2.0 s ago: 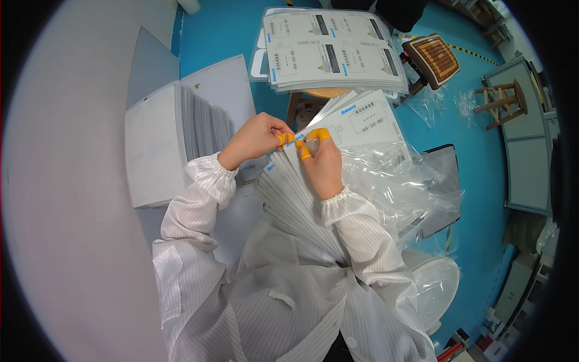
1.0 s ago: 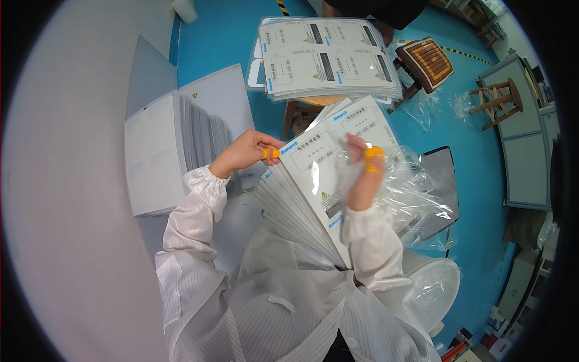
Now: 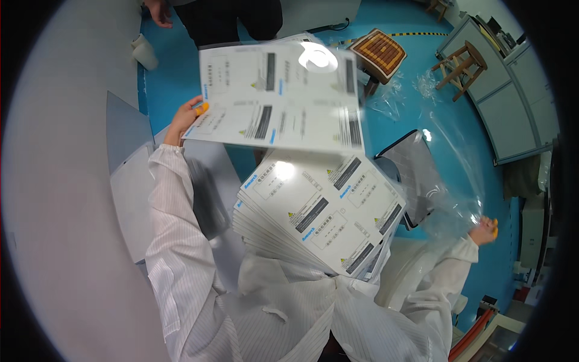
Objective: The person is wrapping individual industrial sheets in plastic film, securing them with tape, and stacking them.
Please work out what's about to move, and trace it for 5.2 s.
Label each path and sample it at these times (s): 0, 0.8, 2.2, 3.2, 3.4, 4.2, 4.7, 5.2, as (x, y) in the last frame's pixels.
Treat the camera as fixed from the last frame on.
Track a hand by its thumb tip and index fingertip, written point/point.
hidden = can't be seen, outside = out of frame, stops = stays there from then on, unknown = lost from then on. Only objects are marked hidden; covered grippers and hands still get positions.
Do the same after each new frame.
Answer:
white printed label sheet: (280, 98) (271, 79) (267, 80) (267, 80) (267, 80) hidden hidden hidden
white printed label sheet: (326, 205) (326, 205) (314, 185) (312, 185) (312, 183) (274, 79) (267, 77) (267, 77)
bunch of clear plastic film: (452, 186) (444, 213) (356, 192) (372, 190) (380, 191) (453, 208) (382, 201) (377, 200)
left hand: (207, 109)/(210, 101) (219, 97)/(209, 93) (241, 187)/(248, 176) (263, 162)/(272, 153) (266, 156)/(276, 148) (216, 97)/(211, 94) (241, 171)/(244, 162) (230, 197)/(247, 176)
right hand: (493, 221)/(491, 220) (506, 237)/(504, 222) (255, 193)/(263, 183) (336, 161)/(321, 163) (371, 161)/(352, 156) (511, 240)/(512, 229) (413, 209)/(404, 187) (277, 195)/(277, 184)

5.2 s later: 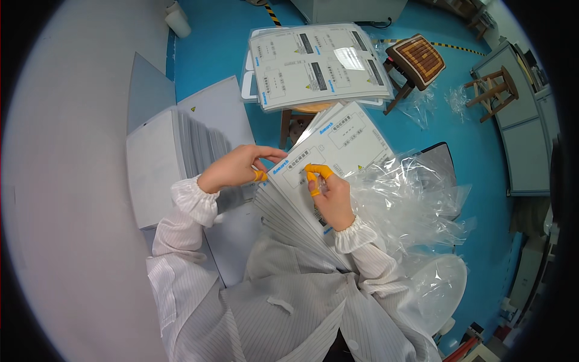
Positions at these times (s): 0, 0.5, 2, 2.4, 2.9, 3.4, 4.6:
white printed label sheet: (347, 182) (347, 181) (350, 182) (349, 182) (348, 175) (327, 88) (319, 60)
bunch of clear plastic film: (407, 206) (406, 204) (392, 192) (395, 189) (408, 186) (471, 185) (428, 206)
left hand: (261, 175)/(282, 157) (256, 179)/(283, 158) (283, 170)/(292, 159) (275, 178)/(293, 159) (297, 168)/(315, 147) (246, 86)/(252, 76) (276, 169)/(280, 157)
right hand: (311, 181)/(313, 170) (314, 178)/(314, 169) (293, 184)/(299, 177) (303, 183)/(306, 176) (364, 165)/(358, 163) (495, 233)/(494, 234) (433, 228)/(440, 211)

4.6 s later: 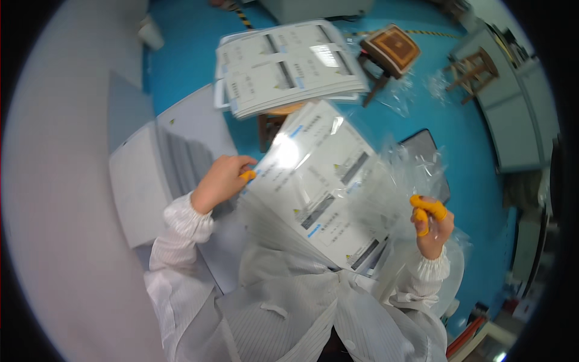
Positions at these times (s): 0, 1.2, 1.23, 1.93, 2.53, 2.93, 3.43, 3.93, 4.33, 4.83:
white printed label sheet: (329, 188) (332, 185) (331, 185) (325, 183) (325, 183) (325, 183) (325, 181) (296, 78) (282, 60) (282, 60)
bunch of clear plastic film: hidden hidden hidden hidden hidden (302, 179) (307, 168) (459, 150) (441, 211) (401, 231)
left hand: (249, 176)/(252, 164) (248, 170)/(255, 165) (250, 169)/(258, 164) (254, 181)/(259, 173) (252, 182)/(258, 173) (240, 192)/(255, 175) (273, 174)/(280, 159) (213, 97)/(217, 90) (223, 78)/(221, 74) (240, 131)/(243, 121)
right hand: (416, 217)/(422, 197) (475, 251)/(478, 243) (477, 241)/(481, 233) (267, 192)/(279, 175) (263, 196)/(267, 185) (327, 164)/(323, 159) (328, 166)/(326, 166) (496, 214)/(493, 216) (507, 242)/(501, 243) (444, 202)/(441, 188)

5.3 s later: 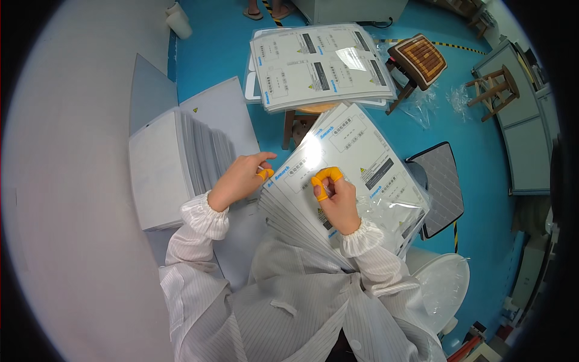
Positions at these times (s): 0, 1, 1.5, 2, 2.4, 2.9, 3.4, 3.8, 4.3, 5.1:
white printed label sheet: (353, 185) (355, 184) (355, 185) (354, 185) (357, 186) (356, 178) (351, 174) (325, 68) (324, 60) (324, 58)
bunch of clear plastic film: (387, 210) (378, 213) (379, 209) (382, 209) (377, 212) (389, 187) (400, 195) (464, 201) (455, 227) (379, 202)
left hand: (268, 172)/(276, 157) (274, 173)/(284, 162) (286, 170)/(291, 164) (283, 172)/(289, 168) (278, 178)/(290, 169) (267, 182)/(280, 171) (279, 138)/(286, 132) (251, 79)/(257, 75) (264, 77)/(250, 67) (268, 179)/(280, 165)
right hand: (315, 184)/(320, 180) (298, 187)/(304, 182) (293, 183)/(304, 176) (299, 180)/(309, 173) (292, 188)/(295, 181) (390, 165)/(384, 166) (437, 175)/(430, 179) (503, 247)/(499, 247) (513, 255)/(507, 251) (277, 202)/(287, 190)

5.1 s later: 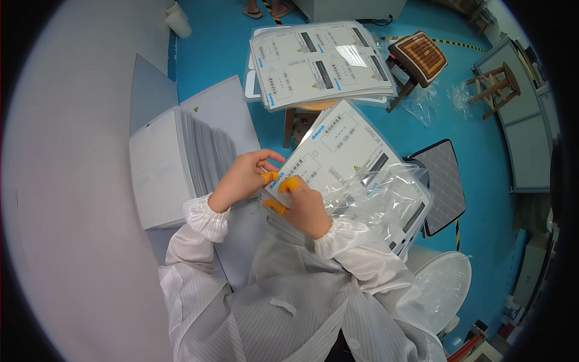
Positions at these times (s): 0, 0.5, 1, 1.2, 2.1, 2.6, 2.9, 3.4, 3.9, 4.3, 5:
white printed label sheet: (351, 184) (352, 184) (352, 183) (353, 183) (351, 180) (330, 128) (341, 106) (322, 54) stops
bunch of clear plastic film: (380, 201) (367, 199) (373, 199) (380, 199) (389, 184) (423, 189) (458, 194) (464, 212) (458, 215) (425, 196) (398, 191)
left hand: (269, 178)/(280, 163) (270, 178)/(279, 164) (273, 177)/(279, 165) (273, 178)/(279, 166) (275, 177)/(292, 158) (251, 113)/(259, 107) (261, 80)/(266, 73) (253, 73)/(255, 66) (258, 86)/(253, 77) (275, 181)/(278, 174) (258, 196)/(280, 175)
right hand: (278, 201)/(287, 189) (271, 203)/(283, 189) (275, 198)/(288, 184) (283, 188)/(296, 176) (369, 159)/(360, 158) (479, 193)/(475, 199) (500, 234)/(498, 238) (495, 256)/(492, 258) (513, 251)/(507, 248) (392, 210)/(397, 198) (312, 199)/(319, 193)

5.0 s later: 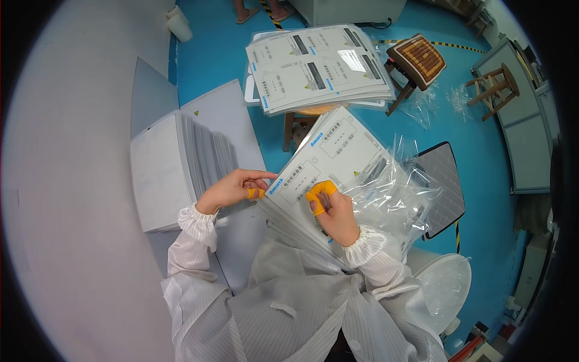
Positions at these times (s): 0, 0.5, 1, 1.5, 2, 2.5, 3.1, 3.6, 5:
white printed label sheet: (348, 192) (350, 190) (351, 190) (350, 190) (348, 189) (297, 124) (318, 59) stops
bunch of clear plastic film: (396, 192) (371, 186) (368, 186) (377, 186) (396, 183) (440, 185) (455, 232) (438, 215) (389, 194)
left hand: (256, 198)/(278, 178) (283, 180)/(291, 174) (281, 179)/(289, 174) (269, 193)/(284, 176) (283, 174)/(298, 159) (213, 131)/(220, 123) (256, 75)/(259, 69) (268, 117)/(271, 113) (258, 191)/(273, 177)
right hand: (310, 200)/(317, 195) (271, 208)/(282, 195) (272, 203)/(284, 188) (297, 193)/(300, 186) (367, 169)/(363, 173) (490, 216)/(485, 220) (502, 262)/(498, 260) (500, 232)/(492, 226) (298, 195)/(301, 190)

